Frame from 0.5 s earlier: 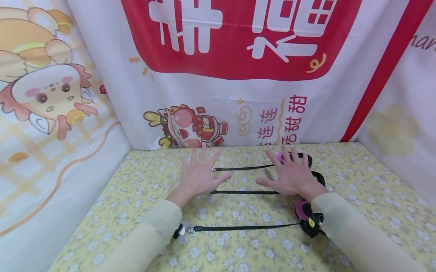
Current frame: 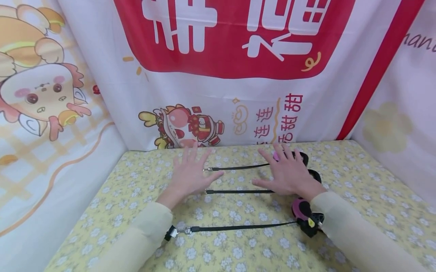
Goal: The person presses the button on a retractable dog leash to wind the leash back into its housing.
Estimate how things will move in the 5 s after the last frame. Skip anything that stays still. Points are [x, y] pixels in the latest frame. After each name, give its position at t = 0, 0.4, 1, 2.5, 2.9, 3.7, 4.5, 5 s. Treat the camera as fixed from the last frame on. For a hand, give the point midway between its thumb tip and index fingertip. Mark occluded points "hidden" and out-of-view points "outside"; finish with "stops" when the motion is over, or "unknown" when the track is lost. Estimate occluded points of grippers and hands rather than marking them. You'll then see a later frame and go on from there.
pink retractable dog leash: [302, 211] [302, 211] [302, 211] [312, 210] [315, 207] [316, 188] [312, 167] [308, 160]
left hand: [214, 159] [206, 162] [198, 205] [195, 229] [193, 225] [190, 193] [192, 170] [192, 164]
right hand: [253, 164] [277, 168] [310, 202] [321, 227] [322, 222] [325, 205] [313, 185] [309, 177]

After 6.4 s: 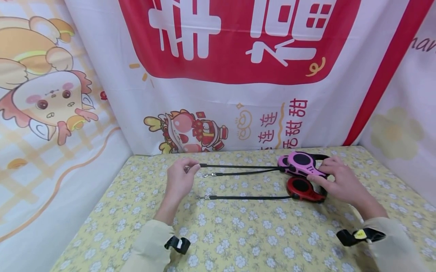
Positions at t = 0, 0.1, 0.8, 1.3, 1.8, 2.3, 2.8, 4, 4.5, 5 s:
pink retractable dog leash: [305, 164] [305, 164] [304, 165] [303, 165] [301, 165] [300, 165] [300, 166] [297, 168] stops
left hand: [197, 164] [196, 164] [197, 165] [198, 166] [201, 167] [204, 167] [206, 168] [210, 170] stops
right hand: [307, 179] [306, 179] [305, 180] [303, 181] [303, 181] [303, 183] [303, 183] [302, 186] stops

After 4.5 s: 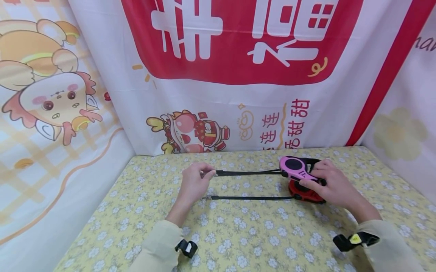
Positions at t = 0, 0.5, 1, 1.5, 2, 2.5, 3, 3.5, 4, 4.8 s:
pink retractable dog leash: [298, 169] [297, 169] [295, 168] [294, 169] [294, 169] [294, 170] [291, 170] [289, 170] [287, 169] [283, 171]
left hand: [212, 171] [213, 171] [214, 171] [215, 171] [216, 172] [216, 172] [219, 173] [220, 173] [223, 172] [226, 174]
right hand: [303, 186] [301, 186] [298, 184] [296, 184] [296, 185] [295, 185] [293, 186] [290, 183] [289, 183] [286, 186]

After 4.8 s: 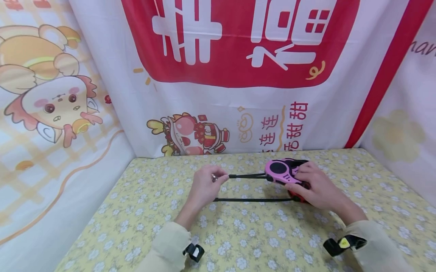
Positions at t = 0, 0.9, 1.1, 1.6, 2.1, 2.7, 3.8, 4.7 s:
pink retractable dog leash: [282, 172] [279, 174] [278, 174] [277, 174] [275, 174] [271, 175] [291, 182] [320, 225]
left hand: [225, 176] [229, 179] [229, 178] [231, 178] [234, 179] [239, 181] [256, 186] [286, 212]
right hand: [285, 187] [281, 189] [280, 189] [280, 190] [279, 191] [275, 190] [294, 198] [325, 241]

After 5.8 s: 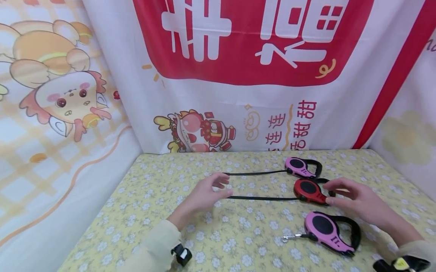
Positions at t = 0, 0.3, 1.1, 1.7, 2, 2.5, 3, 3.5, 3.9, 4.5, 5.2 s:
red retractable dog leash: [312, 191] [312, 191] [311, 190] [311, 186] [311, 180] [318, 170] [316, 168] [315, 165] [313, 167] [309, 168] [307, 169]
left hand: [228, 184] [223, 189] [218, 197] [211, 193] [209, 183] [208, 165] [212, 167] [213, 168] [216, 170] [216, 170] [219, 173]
right hand: [320, 191] [315, 189] [314, 201] [315, 200] [313, 194] [319, 183] [317, 182] [317, 183] [314, 184] [311, 184] [308, 186]

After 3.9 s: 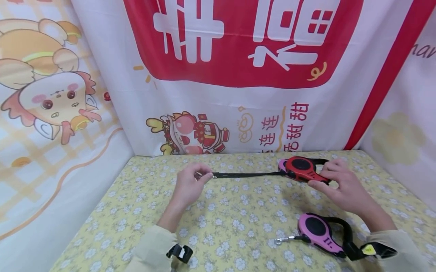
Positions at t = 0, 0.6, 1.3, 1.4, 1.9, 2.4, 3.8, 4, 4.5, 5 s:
red retractable dog leash: [305, 168] [302, 170] [299, 172] [299, 172] [298, 170] [295, 170] stops
left hand: [209, 172] [210, 172] [212, 175] [212, 174] [213, 173] [216, 173] [224, 175] [225, 176] [228, 176] [230, 177]
right hand: [306, 185] [304, 185] [301, 187] [300, 187] [301, 186] [298, 187] stops

